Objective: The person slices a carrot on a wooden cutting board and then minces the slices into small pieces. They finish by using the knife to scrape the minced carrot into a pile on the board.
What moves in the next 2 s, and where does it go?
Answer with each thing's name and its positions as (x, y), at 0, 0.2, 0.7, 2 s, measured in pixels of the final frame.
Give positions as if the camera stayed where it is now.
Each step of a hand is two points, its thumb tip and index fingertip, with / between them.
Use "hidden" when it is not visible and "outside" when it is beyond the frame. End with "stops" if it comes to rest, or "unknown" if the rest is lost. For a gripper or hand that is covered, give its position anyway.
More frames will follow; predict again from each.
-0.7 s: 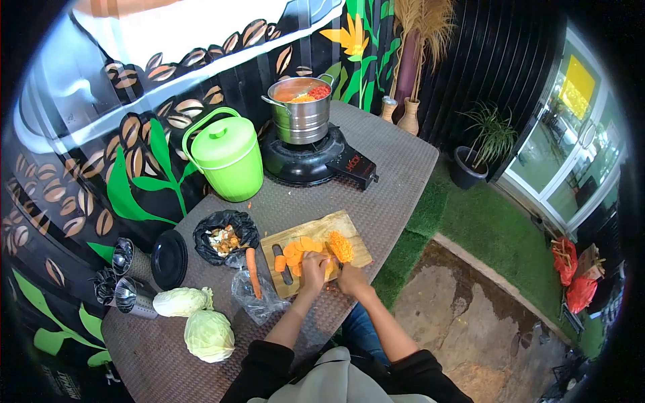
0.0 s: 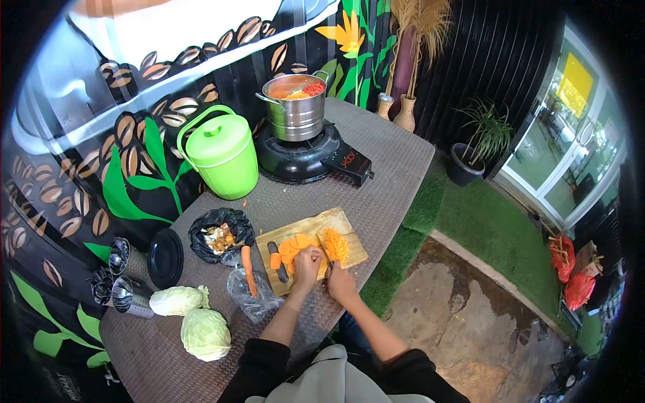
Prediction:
bunch of cut carrot strips: (321, 260) (327, 259) (324, 258) (335, 251)
left hand: (322, 256)/(319, 252) (325, 255)/(317, 251) (331, 263)/(325, 260) (311, 253)/(312, 240)
right hand: (331, 270)/(338, 269) (344, 267)/(350, 264) (341, 268)/(348, 265) (330, 270)/(337, 273)

